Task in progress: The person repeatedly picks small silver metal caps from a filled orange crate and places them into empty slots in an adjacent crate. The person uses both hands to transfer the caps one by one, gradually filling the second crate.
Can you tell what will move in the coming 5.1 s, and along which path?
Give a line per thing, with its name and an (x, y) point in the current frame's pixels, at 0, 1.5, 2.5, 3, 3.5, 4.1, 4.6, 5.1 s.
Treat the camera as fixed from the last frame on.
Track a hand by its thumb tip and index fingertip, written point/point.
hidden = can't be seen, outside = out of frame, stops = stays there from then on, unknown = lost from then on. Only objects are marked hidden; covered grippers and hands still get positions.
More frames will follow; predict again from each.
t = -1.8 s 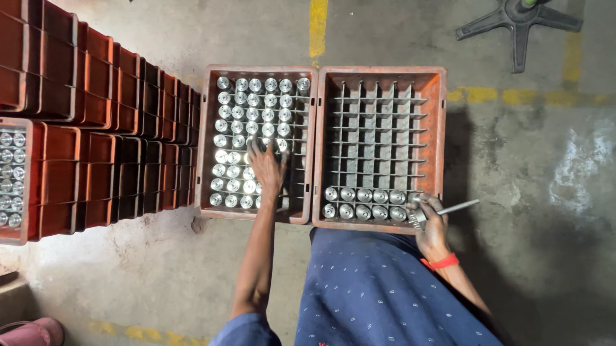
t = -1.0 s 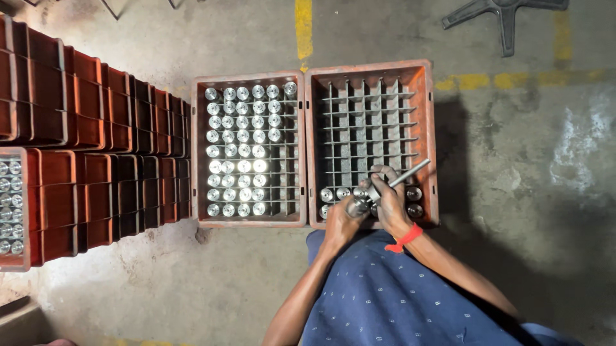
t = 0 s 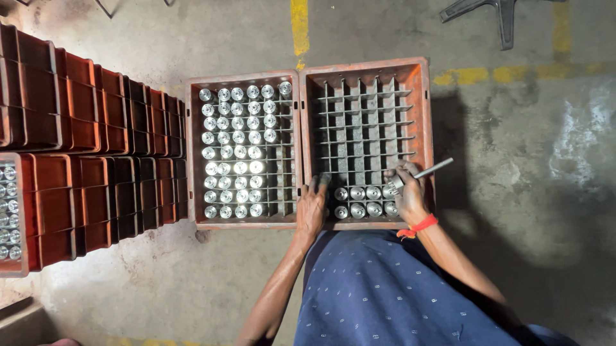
metal gauge tool with rod handle: (421, 174) (391, 185) (424, 194) (417, 200) (391, 179) (430, 168) (433, 199) (430, 214)
silver metal cap: (270, 136) (363, 210) (341, 178) stops
silver metal cap: (269, 121) (269, 121) (275, 120) (266, 144) (358, 210) (356, 185) (356, 178) (356, 178)
left hand: (324, 201)/(324, 175) (374, 219)/(366, 205) (285, 128)/(271, 115) (294, 147)/(277, 139) (370, 219)/(365, 207) (351, 203)/(350, 178) (288, 136)/(280, 118) (282, 120)/(266, 110)
right hand: (398, 169)/(397, 164) (365, 184)/(363, 179) (403, 188)/(401, 183) (396, 195)/(394, 189) (365, 179)/(364, 174) (406, 164)/(405, 157) (411, 191)/(410, 186) (410, 203)/(407, 198)

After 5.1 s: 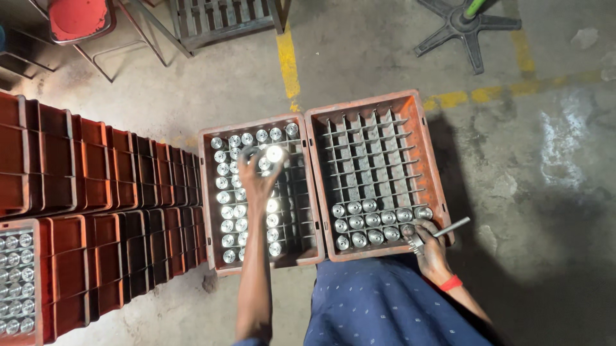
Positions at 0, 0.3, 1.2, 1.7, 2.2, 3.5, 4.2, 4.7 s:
metal gauge tool with rod handle: (439, 234) (408, 210) (436, 192) (450, 221) (443, 236) (447, 193) (450, 230) (424, 219)
silver metal cap: (274, 154) (331, 200) (383, 204) (386, 200) stops
silver metal cap: (275, 134) (275, 134) (275, 134) (275, 134) (272, 139) (397, 203) (403, 196) (403, 196)
silver metal cap: (292, 129) (292, 129) (292, 129) (292, 129) (292, 129) (292, 129) (291, 130) (312, 177)
left hand: (283, 158)/(267, 150) (345, 201)/(337, 201) (365, 223)/(371, 199) (286, 157)/(272, 143) (284, 146)/(266, 137) (379, 225)/(389, 199) (296, 130)/(277, 119) (325, 179)/(319, 176)
right hand: (417, 225)/(414, 220) (387, 209)/(384, 203) (412, 189)/(411, 184) (427, 216)/(424, 211) (421, 228)/(418, 222) (423, 189)/(422, 184) (427, 221)/(425, 215) (401, 217)/(398, 211)

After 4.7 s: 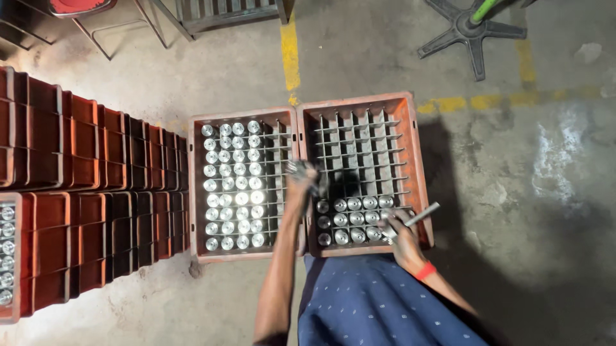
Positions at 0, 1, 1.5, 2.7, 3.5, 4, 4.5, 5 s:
metal gauge tool with rod handle: (412, 221) (413, 196) (449, 201) (448, 160) (443, 164) (473, 155) (411, 238) (418, 246)
silver metal cap: (299, 171) (391, 225) (406, 189) stops
silver metal cap: (258, 239) (258, 239) (258, 239) (258, 239) (258, 239) (258, 239) (274, 235) (257, 236)
left hand: (317, 174)/(312, 171) (393, 238)/(382, 220) (366, 223)/(368, 210) (268, 223)/(257, 223) (217, 219)/(214, 224) (248, 218)/(231, 216) (283, 234)/(297, 221) (280, 253)/(281, 232)
right hand: (390, 218)/(388, 211) (392, 196)/(390, 190) (427, 196)/(426, 190) (431, 164)/(432, 155) (425, 172)/(431, 146) (465, 148)/(467, 140) (419, 219)/(403, 227) (400, 237)/(389, 242)

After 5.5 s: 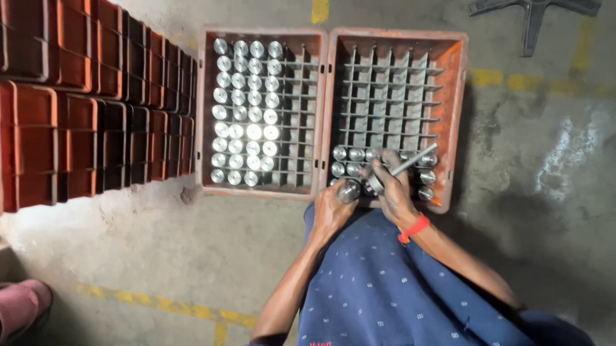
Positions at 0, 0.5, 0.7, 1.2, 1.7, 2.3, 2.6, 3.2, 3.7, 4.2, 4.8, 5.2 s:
metal gauge tool with rod handle: (402, 166) (409, 164) (397, 176) (434, 157) (443, 192) (412, 201) (405, 176) (403, 159) (419, 166) (416, 176) (395, 158) (392, 164)
silver metal cap: (348, 190) (381, 198) (382, 203) (353, 159) (340, 138) stops
silver metal cap: (268, 164) (268, 164) (268, 164) (268, 164) (268, 164) (253, 160) (328, 166) (377, 182) (335, 127) (340, 123) stops
silver metal cap: (269, 149) (269, 149) (269, 149) (269, 149) (269, 149) (269, 149) (269, 149) (269, 149) (269, 149) (271, 149) (353, 172) (381, 188)
left hand: (354, 197)/(349, 187) (378, 206)/(369, 192) (376, 212)/(367, 200) (346, 180)/(337, 157) (306, 191)/(302, 174) (284, 185)/(275, 163) (347, 174)/(340, 162) (377, 200)/(368, 187) (318, 148)/(327, 126) (277, 161)/(262, 143) (351, 177)/(342, 161) (375, 200)/(368, 184)
right hand: (374, 163)/(373, 156) (379, 164)/(378, 156) (367, 175)/(363, 167) (407, 150)/(408, 142) (430, 176)/(422, 174) (392, 191)/(383, 191) (381, 169)/(380, 161) (379, 158)/(378, 151) (399, 159)/(399, 154) (396, 172)/(394, 167) (370, 155)/(370, 147) (368, 163)/(365, 158)

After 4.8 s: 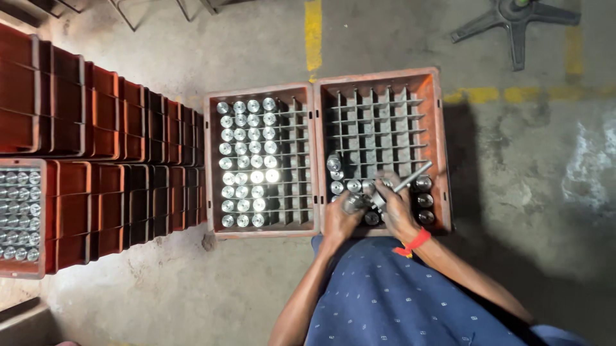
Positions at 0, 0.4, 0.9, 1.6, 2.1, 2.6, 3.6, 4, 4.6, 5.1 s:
metal gauge tool with rod handle: (402, 184) (401, 190) (443, 182) (425, 198) (400, 191) (395, 188) (440, 205) (431, 207) (399, 192) (433, 178)
silver metal cap: (353, 204) (384, 216) (337, 141) stops
silver metal cap: (271, 176) (271, 176) (271, 176) (278, 175) (339, 201) (379, 216) (334, 128) stops
silver metal cap: (270, 161) (270, 161) (270, 161) (270, 161) (270, 161) (270, 161) (273, 161) (266, 174) (371, 216) (374, 197)
left hand: (362, 207)/(351, 193) (390, 228)/(380, 212) (318, 159)/(326, 129) (291, 178)/(275, 166) (353, 202)/(343, 192) (383, 226)/(370, 206) (287, 163)/(274, 151) (289, 175)/(272, 167) (380, 227)/(375, 213) (384, 206)/(373, 190)
right hand: (378, 183)/(376, 176) (377, 192)/(374, 187) (420, 176)/(420, 172) (404, 197)/(401, 192) (378, 190)/(376, 184) (373, 191)/(370, 185) (418, 200)/(416, 195) (407, 203)/(404, 198) (374, 191)/(370, 186) (410, 173)/(410, 167)

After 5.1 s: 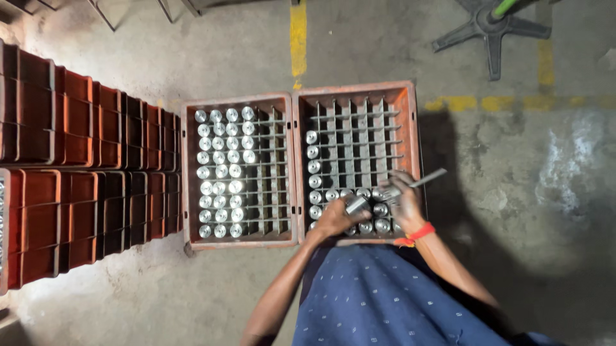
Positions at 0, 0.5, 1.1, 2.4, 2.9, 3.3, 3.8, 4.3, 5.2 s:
metal gauge tool with rod handle: (414, 185) (421, 201) (418, 210) (419, 183) (418, 207) (412, 212) (389, 188) (383, 191) (421, 203)
silver metal cap: (355, 205) (314, 124) stops
silver metal cap: (248, 156) (248, 156) (252, 160) (313, 127) (314, 105) stops
silver metal cap: (247, 142) (247, 142) (247, 142) (247, 142) (247, 142) (257, 142) (339, 209) (358, 222) (354, 172)
left hand: (366, 212)/(357, 196) (315, 144)/(312, 132) (275, 163)/(259, 153) (323, 139)/(311, 119) (289, 149)/(281, 136) (276, 141)/(259, 132) (351, 211)/(344, 203) (371, 233)/(361, 217) (274, 218)/(259, 202)
right hand: (393, 180)/(392, 173) (399, 193)/(397, 188) (397, 206)/(394, 202) (397, 176)/(398, 172) (395, 200)/(393, 195) (391, 207)/(389, 202) (364, 188)/(362, 181) (364, 193)/(361, 187) (397, 199)/(395, 193)

